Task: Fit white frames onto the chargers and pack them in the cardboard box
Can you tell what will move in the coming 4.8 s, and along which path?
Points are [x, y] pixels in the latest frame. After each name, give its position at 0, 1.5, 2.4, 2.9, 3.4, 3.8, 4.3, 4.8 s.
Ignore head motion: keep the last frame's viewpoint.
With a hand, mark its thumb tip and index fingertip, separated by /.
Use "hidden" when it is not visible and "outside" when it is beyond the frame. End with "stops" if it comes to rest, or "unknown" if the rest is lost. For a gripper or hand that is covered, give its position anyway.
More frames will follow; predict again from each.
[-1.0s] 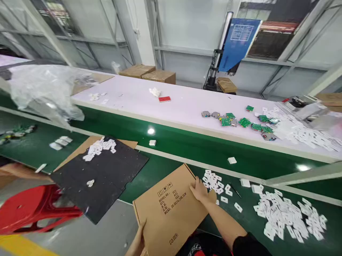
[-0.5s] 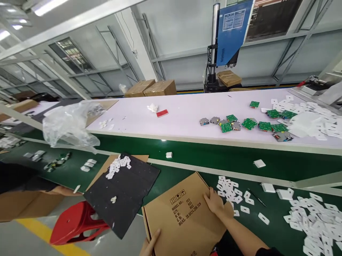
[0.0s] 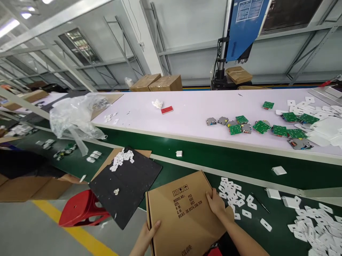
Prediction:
flat brown cardboard box of chargers: [185, 215] [187, 223] [185, 215] [185, 212] [178, 214] [179, 210] [181, 207] [182, 206]
left hand: [157, 219]/[157, 215] [162, 226]/[158, 227] [163, 224]/[160, 238] unknown
right hand: [207, 192]/[210, 190] [209, 190]/[212, 189] [208, 199]/[215, 198] [208, 201]/[216, 203] [201, 175]/[207, 188] [218, 157]/[206, 168] [219, 162]/[209, 170] [216, 172]/[206, 168]

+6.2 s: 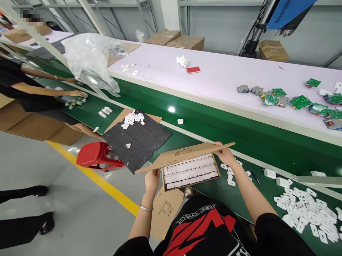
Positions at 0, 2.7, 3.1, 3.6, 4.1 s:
flat brown cardboard box of chargers: [189, 167] [190, 173] [190, 174] [188, 177] [184, 176]
left hand: [157, 169]/[158, 173] [164, 162]/[170, 170] [165, 166]/[167, 169] [166, 162]/[158, 159] [164, 160]/[161, 163]

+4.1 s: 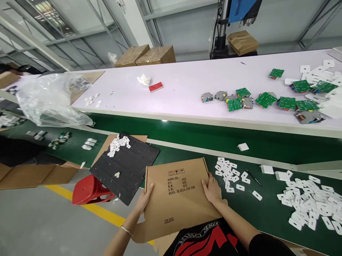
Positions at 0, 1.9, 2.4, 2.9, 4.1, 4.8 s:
flat brown cardboard box of chargers: [178, 194] [183, 196] [189, 190] [188, 192] [184, 204] [185, 193]
left hand: [153, 183]/[153, 185] [161, 202]/[172, 199] [163, 197]/[175, 195] [162, 196]/[176, 194] unknown
right hand: [203, 179]/[209, 172] [188, 184]/[197, 166] unknown

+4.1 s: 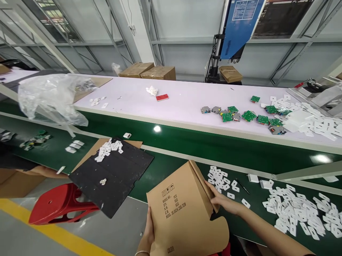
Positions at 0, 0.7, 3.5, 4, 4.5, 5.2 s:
flat brown cardboard box of chargers: [179, 208] [178, 200] [177, 209] [178, 207] [177, 207] [180, 192]
right hand: [207, 203]/[203, 181] [194, 191]/[196, 169] [199, 176]/[202, 181] [200, 176]/[201, 181] [205, 200]/[210, 199] [200, 179]/[207, 187]

